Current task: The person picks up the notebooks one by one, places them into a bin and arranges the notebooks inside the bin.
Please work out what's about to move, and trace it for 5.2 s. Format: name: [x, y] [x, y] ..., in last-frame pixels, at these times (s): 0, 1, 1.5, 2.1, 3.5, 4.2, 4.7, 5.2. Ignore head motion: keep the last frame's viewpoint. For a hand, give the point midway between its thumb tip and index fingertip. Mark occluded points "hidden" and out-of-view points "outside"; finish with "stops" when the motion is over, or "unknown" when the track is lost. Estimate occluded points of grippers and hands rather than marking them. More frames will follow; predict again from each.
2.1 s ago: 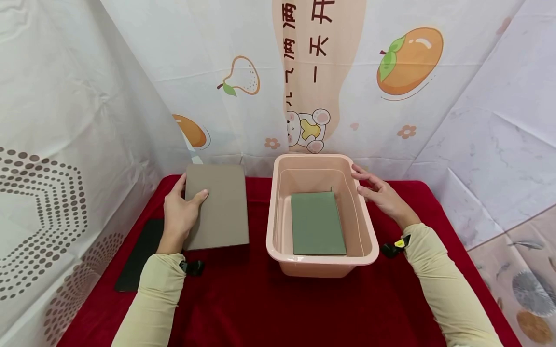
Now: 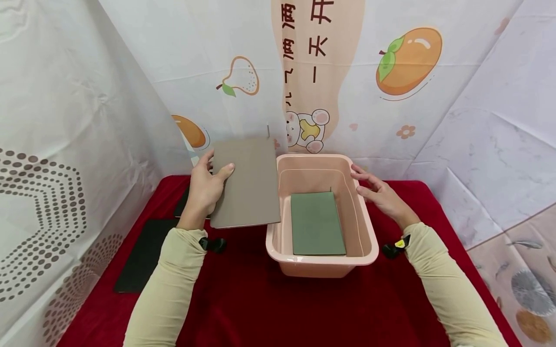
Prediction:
taupe notebook: [246, 181] [269, 174] [280, 171] [294, 168] [319, 174] [325, 185] [325, 190] [323, 194]
left hand: [220, 155] [242, 147] [253, 142] [266, 139] [294, 143] [299, 154] [296, 160] [297, 165]

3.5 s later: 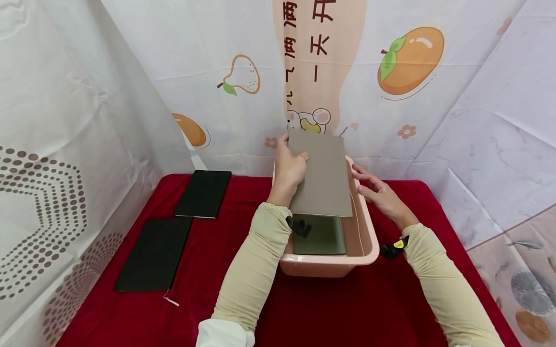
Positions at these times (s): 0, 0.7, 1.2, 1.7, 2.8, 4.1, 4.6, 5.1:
taupe notebook: [320, 173] [326, 185] [324, 189] [322, 193] [315, 203] [317, 218] [313, 222] [313, 222]
left hand: [295, 142] [300, 153] [297, 160] [298, 164] [300, 173] [308, 189] [326, 186] [333, 172]

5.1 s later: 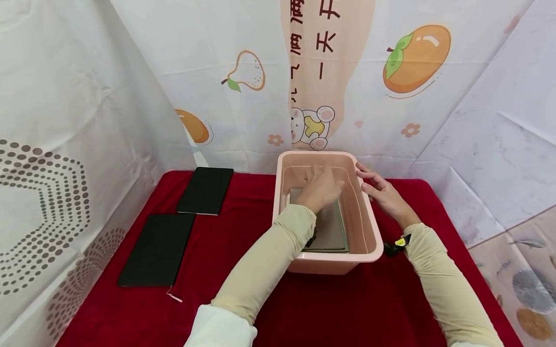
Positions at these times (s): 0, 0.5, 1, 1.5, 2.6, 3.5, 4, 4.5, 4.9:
left hand: [337, 170] [343, 156] [348, 144] [342, 132] [307, 136] [265, 142] [245, 146] unknown

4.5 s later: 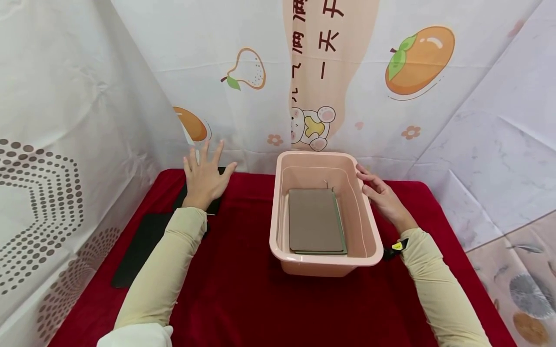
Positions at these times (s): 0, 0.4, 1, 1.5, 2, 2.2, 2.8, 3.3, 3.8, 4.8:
black notebook: [214, 200] [214, 200] [214, 200] [214, 200] [214, 200] [214, 200] [214, 200] [212, 179] [210, 180] [215, 173]

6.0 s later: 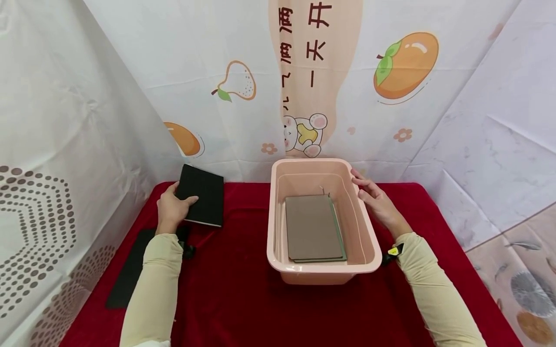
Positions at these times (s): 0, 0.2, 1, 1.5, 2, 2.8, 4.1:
black notebook: [200, 196] [199, 193] [204, 178] [210, 171] [218, 167] [245, 168] [272, 169]
left hand: [181, 189] [180, 187] [183, 171] [187, 164] [193, 160] [221, 162] [249, 156]

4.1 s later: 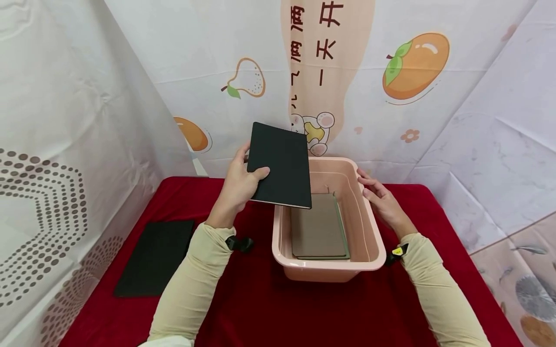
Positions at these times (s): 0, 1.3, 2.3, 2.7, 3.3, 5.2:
black notebook: [280, 166] [307, 174] [325, 190] [327, 195] [325, 215] hidden
left hand: [257, 153] [284, 153] [303, 166] [306, 167] [314, 177] unknown

